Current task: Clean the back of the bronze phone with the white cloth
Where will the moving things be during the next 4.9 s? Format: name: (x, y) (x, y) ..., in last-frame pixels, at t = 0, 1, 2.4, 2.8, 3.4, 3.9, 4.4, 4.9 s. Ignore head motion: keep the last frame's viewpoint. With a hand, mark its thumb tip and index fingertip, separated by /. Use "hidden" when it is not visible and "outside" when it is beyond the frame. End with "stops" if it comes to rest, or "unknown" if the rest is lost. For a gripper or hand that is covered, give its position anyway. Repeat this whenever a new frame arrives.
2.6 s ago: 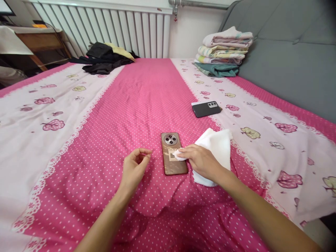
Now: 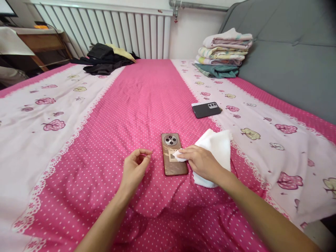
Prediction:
white cloth: (211, 155) (211, 155) hidden (211, 155) (211, 155) (215, 152) (211, 151) (204, 138)
left hand: (151, 156)/(151, 154) (153, 155)/(152, 154) (151, 156)/(151, 154) (151, 156)/(151, 154) (151, 156)/(151, 155) (149, 156)/(150, 153) (147, 149)/(144, 147) (158, 119)/(160, 126)

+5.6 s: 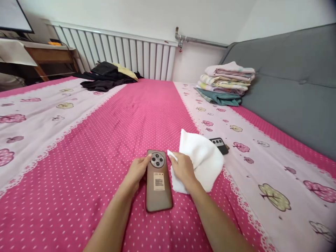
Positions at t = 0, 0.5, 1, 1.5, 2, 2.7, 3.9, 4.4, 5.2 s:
bronze phone: (159, 181) (144, 164) (143, 169) (141, 172) (153, 177) (156, 180) (132, 168) (139, 171) (142, 174)
white cloth: (197, 161) (187, 167) (187, 167) (183, 168) (182, 167) (187, 170) (188, 175) stops
left hand: (154, 154)/(156, 164) (134, 148)/(149, 150) (137, 151)/(156, 151) (139, 152)/(159, 154) (156, 158)/(169, 155) (152, 159)/(172, 166) (124, 151)/(146, 145) (131, 152)/(155, 149) (139, 153)/(160, 151)
right hand: (172, 155)/(169, 156) (159, 157)/(152, 157) (153, 166)/(148, 157) (145, 173)/(137, 169) (164, 159)/(158, 152) (173, 148)/(170, 142) (154, 188)/(148, 187) (156, 174)/(150, 173) (153, 171)/(146, 166)

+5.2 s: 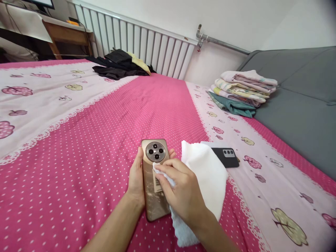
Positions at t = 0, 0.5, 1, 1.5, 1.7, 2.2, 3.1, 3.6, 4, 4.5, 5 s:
bronze phone: (158, 179) (163, 185) (157, 179) (153, 174) (151, 173) (151, 168) (160, 170) (158, 168) (152, 166) (160, 171) (166, 176)
left hand: (146, 150)/(170, 151) (157, 154)/(178, 157) (146, 149)/(169, 152) (137, 148)/(160, 149) (135, 149)/(158, 148) (136, 150)/(159, 148) (146, 150)/(172, 151) (143, 150)/(171, 150) (134, 148)/(164, 145) (146, 150)/(176, 152) (154, 152)/(184, 159)
right hand: (162, 174)/(154, 166) (163, 172)/(153, 165) (153, 188)/(142, 185) (147, 216)/(137, 213) (150, 212)/(139, 208) (147, 199)/(139, 193) (168, 167)/(161, 162) (154, 188)/(143, 184) (164, 183)/(155, 180) (166, 172)/(156, 168) (162, 173)/(153, 167)

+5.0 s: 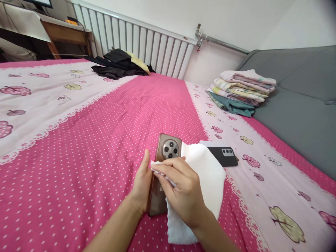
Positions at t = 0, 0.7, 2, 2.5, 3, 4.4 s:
bronze phone: (164, 175) (159, 170) (155, 166) (158, 167) (163, 173) (159, 170)
left hand: (152, 151)/(183, 158) (146, 150)/(172, 153) (139, 147)/(168, 147) (142, 149)/(168, 147) (150, 152)/(176, 154) (144, 150)/(171, 150)
right hand: (160, 172)/(151, 165) (168, 167)/(159, 163) (172, 176)/(163, 176) (149, 192)/(138, 191) (167, 166)/(159, 160) (166, 167)/(157, 164)

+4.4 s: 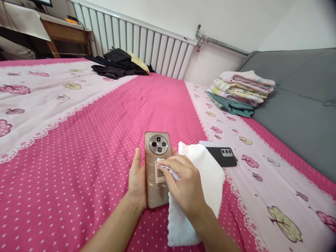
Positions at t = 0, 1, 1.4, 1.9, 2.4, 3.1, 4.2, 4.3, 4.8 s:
bronze phone: (159, 169) (147, 162) (149, 162) (157, 167) (153, 166) (150, 164) (160, 171) (159, 170) (156, 167)
left hand: (143, 150)/(171, 149) (127, 147)/(154, 141) (130, 147)/(158, 143) (139, 149)/(170, 147) (134, 148)/(165, 145) (131, 147)/(158, 142) (144, 151)/(174, 149) (143, 151)/(173, 151) (137, 149)/(169, 147)
right hand: (166, 167)/(157, 164) (167, 181)/(159, 180) (156, 191)/(147, 190) (159, 177)/(150, 173) (170, 166)/(163, 162) (164, 184)/(155, 182) (167, 169)/(158, 165) (169, 168)/(161, 164) (175, 167)/(167, 162)

